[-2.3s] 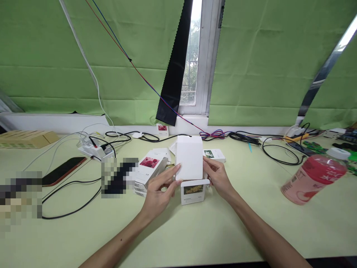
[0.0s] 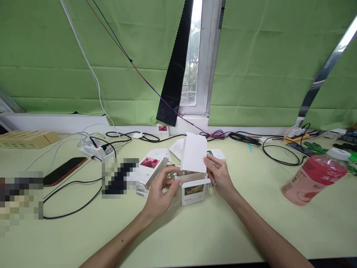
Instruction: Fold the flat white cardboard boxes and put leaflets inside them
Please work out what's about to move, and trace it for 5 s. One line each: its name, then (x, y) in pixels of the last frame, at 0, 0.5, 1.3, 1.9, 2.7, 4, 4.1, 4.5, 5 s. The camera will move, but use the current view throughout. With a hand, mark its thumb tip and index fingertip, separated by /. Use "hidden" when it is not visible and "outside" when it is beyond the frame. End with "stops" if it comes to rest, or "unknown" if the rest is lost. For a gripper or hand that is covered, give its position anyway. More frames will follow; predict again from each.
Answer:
open white cardboard box: (194, 190) (195, 190) (195, 197) (191, 196) (195, 203) (196, 193) (197, 196) (199, 201) (189, 188)
folded white leaflet: (195, 153) (196, 152) (197, 151) (197, 151) (198, 150) (199, 150) stops
left hand: (179, 179)/(179, 172) (187, 189)/(186, 190) (179, 184)/(182, 201) (183, 182)/(188, 188) (183, 196)/(187, 199) (186, 204)/(192, 202) (187, 207)/(193, 204) (188, 209)/(193, 206) (185, 191)/(185, 185)
right hand: (204, 158)/(199, 155) (205, 157)/(200, 156) (206, 156)/(202, 155) (206, 156)/(202, 155) (207, 156)/(204, 155) (207, 156)/(204, 154) (207, 156)/(205, 154) (208, 156)/(206, 157) (210, 154)/(207, 155)

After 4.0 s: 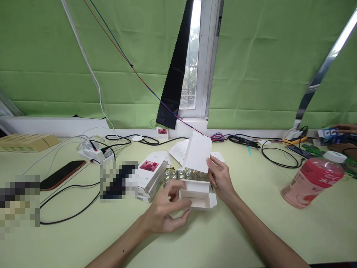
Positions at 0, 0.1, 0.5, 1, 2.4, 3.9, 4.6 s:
open white cardboard box: (196, 197) (196, 200) (198, 204) (188, 192) (190, 194) stops
folded white leaflet: (199, 153) (199, 153) (199, 153) (200, 151) (191, 158) (188, 163) (189, 163)
left hand: (186, 208)/(192, 206) (186, 211)/(193, 208) (188, 213)/(192, 209) (185, 195)/(185, 188) (184, 188)/(174, 176) (184, 186)/(175, 175) (184, 186)/(175, 172)
right hand: (207, 159)/(204, 157) (207, 159)/(204, 157) (207, 159)/(205, 160) (209, 157)/(206, 158) (201, 166)/(199, 154) (199, 171)/(196, 159) (198, 170)/(196, 159)

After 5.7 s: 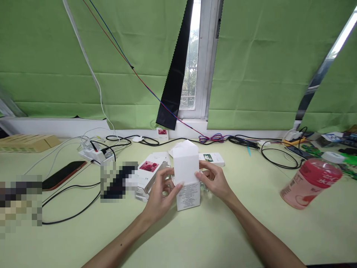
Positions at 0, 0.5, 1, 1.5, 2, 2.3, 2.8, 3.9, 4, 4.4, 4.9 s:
right hand: (196, 172)/(193, 163) (196, 173)/(193, 164) (197, 170)/(194, 165) (197, 171)/(195, 167) (197, 171)/(194, 168) (196, 171)/(193, 168) (196, 172)/(193, 170) (196, 173)/(193, 171) (195, 173)/(193, 172) (195, 173)/(193, 171) (199, 170)/(196, 157)

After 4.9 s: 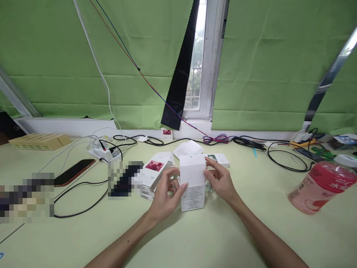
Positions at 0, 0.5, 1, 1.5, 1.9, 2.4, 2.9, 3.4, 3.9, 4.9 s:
right hand: (204, 170)/(201, 157) (204, 171)/(201, 158) (203, 172)/(199, 161) (202, 173)/(198, 164) (202, 172)/(198, 166) (202, 172)/(198, 166) (202, 173)/(198, 170) (202, 173)/(198, 171) (201, 174)/(198, 172) (203, 172)/(200, 178)

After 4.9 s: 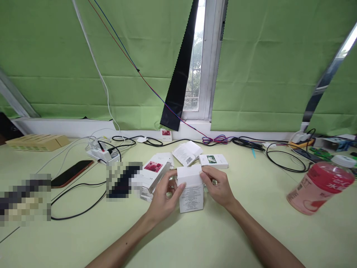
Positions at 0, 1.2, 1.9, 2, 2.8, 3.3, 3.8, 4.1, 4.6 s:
left hand: (183, 184)/(182, 174) (183, 184)/(182, 175) (183, 184)/(182, 178) (183, 184)/(182, 179) (183, 184)/(182, 180) (183, 185)/(184, 182) (183, 184)/(183, 184) stops

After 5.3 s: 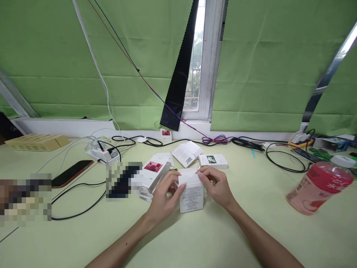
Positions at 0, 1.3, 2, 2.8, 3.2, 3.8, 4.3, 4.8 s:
left hand: (183, 184)/(182, 188) (183, 185)/(180, 191) (183, 187)/(178, 195) (187, 194)/(192, 191) (184, 194)/(196, 192) (184, 196)/(197, 194) stops
right hand: (200, 174)/(201, 183) (200, 175)/(205, 187) (201, 172)/(196, 182) (207, 169)/(203, 188) (206, 169)/(203, 188) (205, 169)/(203, 188) (204, 169)/(202, 188) (201, 171)/(203, 188)

